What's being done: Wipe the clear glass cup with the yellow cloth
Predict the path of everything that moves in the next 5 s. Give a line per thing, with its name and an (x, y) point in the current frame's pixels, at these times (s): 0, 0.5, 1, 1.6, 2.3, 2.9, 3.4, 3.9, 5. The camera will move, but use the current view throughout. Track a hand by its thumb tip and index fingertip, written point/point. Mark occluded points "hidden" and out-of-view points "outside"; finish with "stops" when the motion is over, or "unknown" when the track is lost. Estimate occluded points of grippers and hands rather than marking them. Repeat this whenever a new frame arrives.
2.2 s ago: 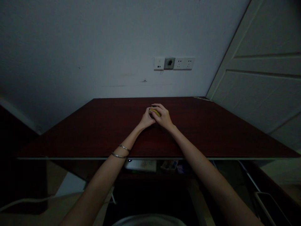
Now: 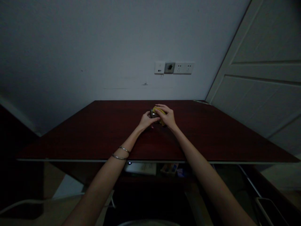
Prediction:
clear glass cup: (153, 115) (155, 116) (154, 116) (153, 114) (156, 111) (154, 113) (153, 114) (152, 114) (147, 111)
yellow cloth: (160, 112) (162, 116) (161, 116) (158, 111) (162, 111) (160, 116) (160, 118) (159, 115) (153, 111)
left hand: (160, 118)/(155, 113) (160, 119)/(156, 114) (159, 118)/(156, 116) (154, 111)/(154, 118) (151, 114)/(152, 108) (159, 118)/(156, 110) (159, 119)/(154, 109) (158, 119)/(153, 108) (154, 115)/(149, 106)
right hand: (157, 110)/(154, 107) (159, 109)/(157, 107) (159, 109)/(157, 107) (152, 118)/(157, 103) (158, 108)/(158, 105) (159, 108)/(157, 106) (159, 109)/(157, 107) (156, 111)/(153, 109) (150, 112)/(147, 110)

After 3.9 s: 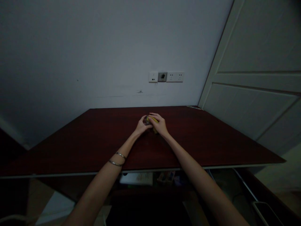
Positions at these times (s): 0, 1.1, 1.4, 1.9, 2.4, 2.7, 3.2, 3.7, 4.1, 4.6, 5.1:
clear glass cup: (147, 121) (143, 118) (146, 120) (147, 120) (147, 120) (147, 120) (148, 122) (147, 123) (142, 124) (138, 119) (145, 124)
yellow cloth: (154, 122) (147, 118) (153, 120) (154, 123) (154, 123) (154, 123) (154, 122) (150, 119) (143, 121) (143, 121) (148, 119)
left hand: (153, 126)/(148, 116) (149, 122)/(144, 113) (153, 126)/(147, 114) (153, 126)/(148, 115) (152, 124)/(148, 116) (152, 123)/(147, 117) (151, 120)/(150, 118) (144, 115)/(149, 124) (139, 115)/(146, 122) (132, 115)/(141, 118) (142, 115)/(148, 125)
right hand: (151, 119)/(148, 117) (145, 120)/(142, 118) (149, 113)/(148, 113) (151, 114)/(149, 113) (151, 114)/(149, 113) (151, 115)/(150, 113) (153, 113)/(152, 113) (150, 116)/(147, 113) (143, 125)/(138, 119) (145, 122)/(141, 118) (149, 117)/(147, 113)

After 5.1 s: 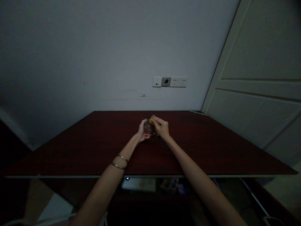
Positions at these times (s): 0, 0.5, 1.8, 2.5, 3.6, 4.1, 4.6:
clear glass cup: (149, 127) (143, 123) (143, 122) (148, 129) (145, 123) (150, 127) (145, 127)
yellow cloth: (152, 122) (145, 127) (153, 123) (148, 124) (148, 125) (153, 121) (157, 125)
left hand: (146, 119)/(152, 129) (140, 118)/(146, 123) (140, 117)/(145, 120) (146, 119)/(149, 129) (141, 120)/(147, 124) (146, 120)/(154, 129) (144, 121)/(149, 123)
right hand: (153, 121)/(151, 117) (145, 131)/(141, 126) (144, 132)/(140, 126) (150, 126)/(146, 121) (150, 128)/(146, 123) (154, 120)/(151, 117) (145, 133)/(141, 127)

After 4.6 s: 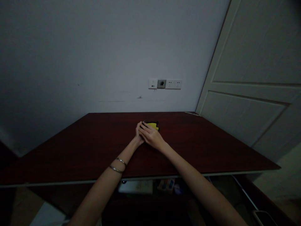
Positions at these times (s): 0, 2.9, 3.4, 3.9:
clear glass cup: (142, 129) (148, 129) hidden hidden
yellow cloth: (153, 126) (154, 128) (146, 127) (144, 128)
right hand: (142, 135)/(137, 129) (152, 119)/(150, 118) (146, 128)/(142, 124) (147, 132)/(142, 127)

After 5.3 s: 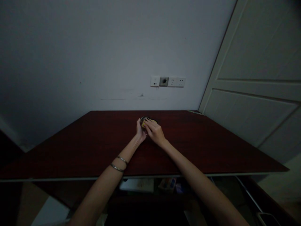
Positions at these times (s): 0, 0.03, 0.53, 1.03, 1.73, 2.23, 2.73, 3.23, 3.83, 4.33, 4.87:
clear glass cup: (143, 122) (143, 122) (143, 121) (145, 124) (152, 125) (153, 125) (151, 125) (154, 126) (151, 124) (154, 126) (151, 125)
yellow cloth: (144, 124) (144, 124) (149, 124) (154, 125) (160, 125) (159, 123) (156, 124) (160, 124) (158, 124) (160, 123) (158, 125)
left hand: (140, 119)/(146, 122) (140, 119)/(147, 123) (138, 119)/(143, 120) (142, 118)/(147, 121) (157, 134)/(150, 117) (158, 132)/(150, 116) (155, 127)/(146, 117) (156, 130)/(149, 119) (155, 129)/(146, 118) (156, 130)/(153, 121) (155, 130)/(147, 120)
right hand: (146, 127)/(142, 122) (146, 125)/(142, 121) (142, 128)/(138, 124) (156, 115)/(154, 113) (157, 116)/(156, 115) (158, 116)/(153, 117) (157, 117)/(153, 118) stops

